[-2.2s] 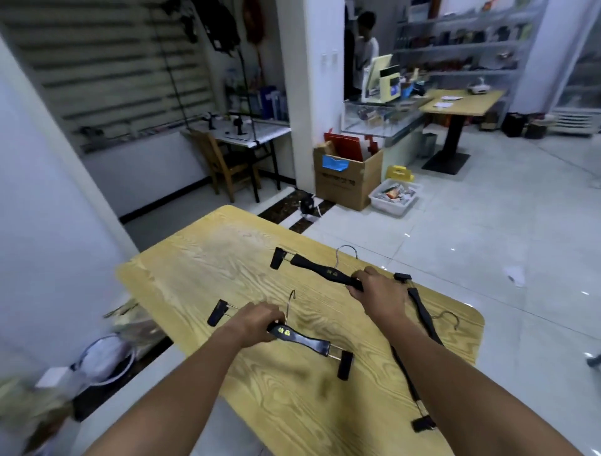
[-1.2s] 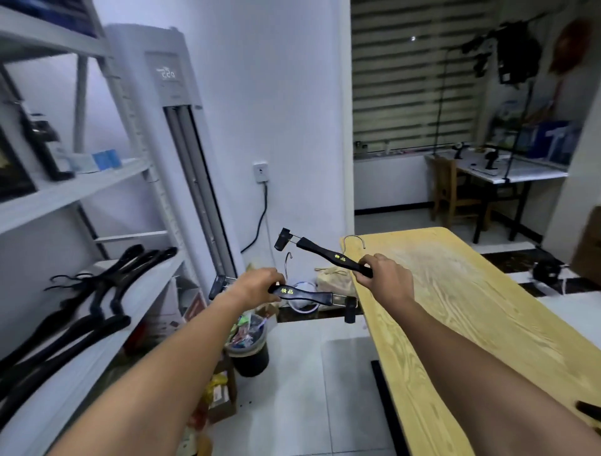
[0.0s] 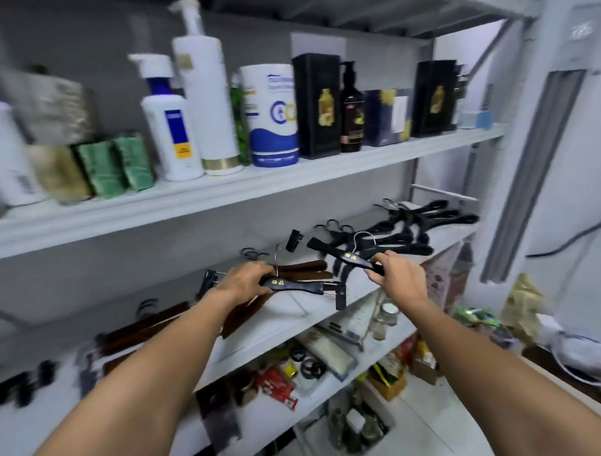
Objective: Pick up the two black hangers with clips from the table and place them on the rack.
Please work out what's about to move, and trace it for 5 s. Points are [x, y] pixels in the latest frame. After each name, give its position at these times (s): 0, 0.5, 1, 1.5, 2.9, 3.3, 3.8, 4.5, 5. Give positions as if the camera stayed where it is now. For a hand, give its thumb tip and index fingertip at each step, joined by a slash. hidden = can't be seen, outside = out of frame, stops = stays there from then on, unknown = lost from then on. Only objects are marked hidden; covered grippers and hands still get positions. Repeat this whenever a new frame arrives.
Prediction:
black clip hanger with gold label: [275, 283] [162, 353] outside outside outside outside outside outside outside
black clip hanger with gold label: [351, 258] [245, 297] [150, 363] [34, 391] outside outside outside outside outside
left hand: [274, 288]/[275, 274] [159, 361]/[158, 339] outside/[17, 442] outside outside outside outside outside outside
right hand: [365, 268]/[374, 263] [263, 300]/[267, 289] [171, 363]/[180, 344] [49, 392]/[66, 367] outside outside outside outside outside

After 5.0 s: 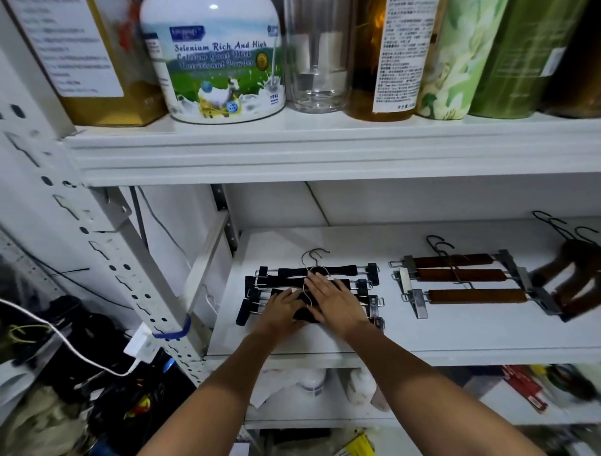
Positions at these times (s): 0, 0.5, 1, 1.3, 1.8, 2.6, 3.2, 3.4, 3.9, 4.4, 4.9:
black clip hanger with gold label: [305, 313] [312, 317] [316, 302] [317, 299] [316, 298] [318, 301] [320, 300] [319, 298] [316, 300] [316, 299] [314, 291]
black clip hanger with gold label: [306, 296] [314, 296] [317, 281] [318, 278] [317, 278] [317, 280] [319, 280] [319, 278] [316, 280] [317, 279] [322, 278]
left hand: [309, 318]/[308, 302] [312, 317]/[299, 285] [312, 297]/[303, 272] [314, 292]/[305, 268] [308, 284]/[295, 258] [311, 295]/[296, 264] [313, 290]/[294, 259] [287, 274]/[263, 253] [279, 273]/[255, 259] [290, 271]/[276, 244] [338, 263]/[335, 228]
right hand: [308, 302]/[305, 272] [330, 317]/[350, 308] [340, 298]/[346, 268] [334, 292]/[347, 264] [339, 282]/[357, 252] [346, 266]/[376, 249] [345, 268]/[364, 245] [350, 276]/[372, 254] [344, 281]/[365, 257] [346, 268]/[359, 244] [366, 256]/[375, 226]

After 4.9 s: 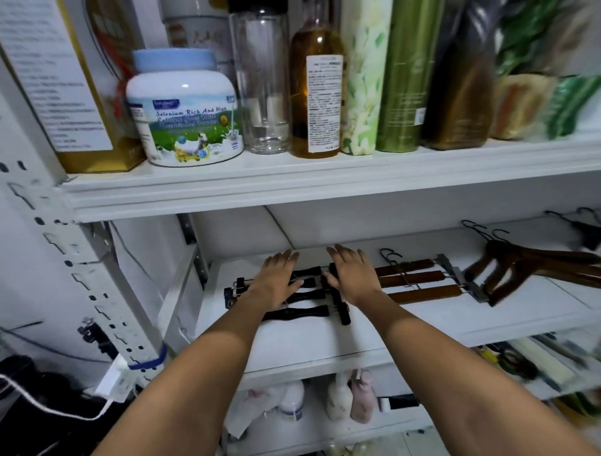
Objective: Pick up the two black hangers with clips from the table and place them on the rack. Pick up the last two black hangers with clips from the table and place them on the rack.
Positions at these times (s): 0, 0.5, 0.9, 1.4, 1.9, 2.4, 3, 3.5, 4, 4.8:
left hand: [302, 277]/[296, 247] [422, 283]/[420, 248] outside outside unknown
right hand: [325, 268]/[329, 242] [440, 283]/[450, 253] outside outside unknown

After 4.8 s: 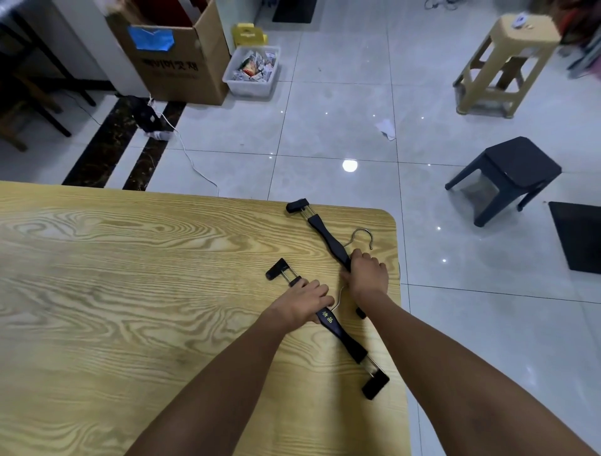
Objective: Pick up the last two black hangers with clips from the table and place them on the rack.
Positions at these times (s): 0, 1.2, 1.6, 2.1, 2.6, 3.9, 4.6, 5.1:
black clip hanger with gold label: [326, 317] [248, 314] outside hidden hidden hidden hidden hidden
black clip hanger: [338, 250] [279, 203] [118, 285] hidden hidden hidden hidden hidden
left hand: [322, 312]/[330, 296] [239, 317]/[239, 291] outside/[83, 435] unknown
right hand: [347, 270]/[355, 260] [304, 214]/[317, 201] [163, 301]/[185, 258] unknown

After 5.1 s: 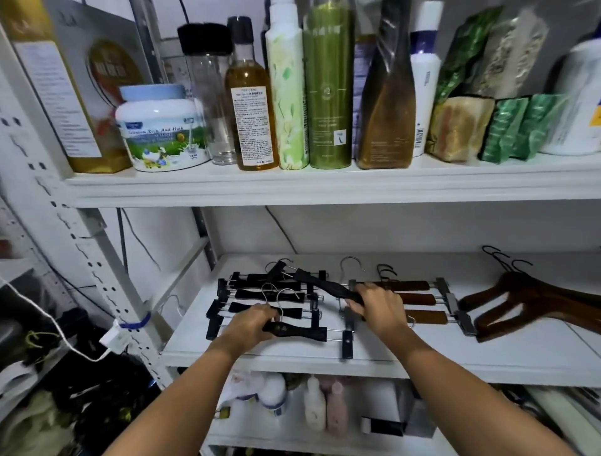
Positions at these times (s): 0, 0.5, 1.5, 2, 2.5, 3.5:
black clip hanger with gold label: [279, 329] [267, 323] [256, 318] [258, 319] [262, 318] [264, 303]
black clip hanger: [336, 290] [320, 283] [268, 332] [261, 338] [263, 335] [266, 319]
left hand: [272, 333]/[278, 318] [265, 326]/[267, 314] [242, 310]/[246, 291] [236, 334]/[248, 312] [239, 326]/[248, 306] [247, 311]/[253, 295]
right hand: [347, 294]/[356, 288] [329, 286]/[337, 283] [275, 334]/[286, 324] [276, 341]/[285, 343] [272, 330]/[293, 327] [271, 318]/[287, 293]

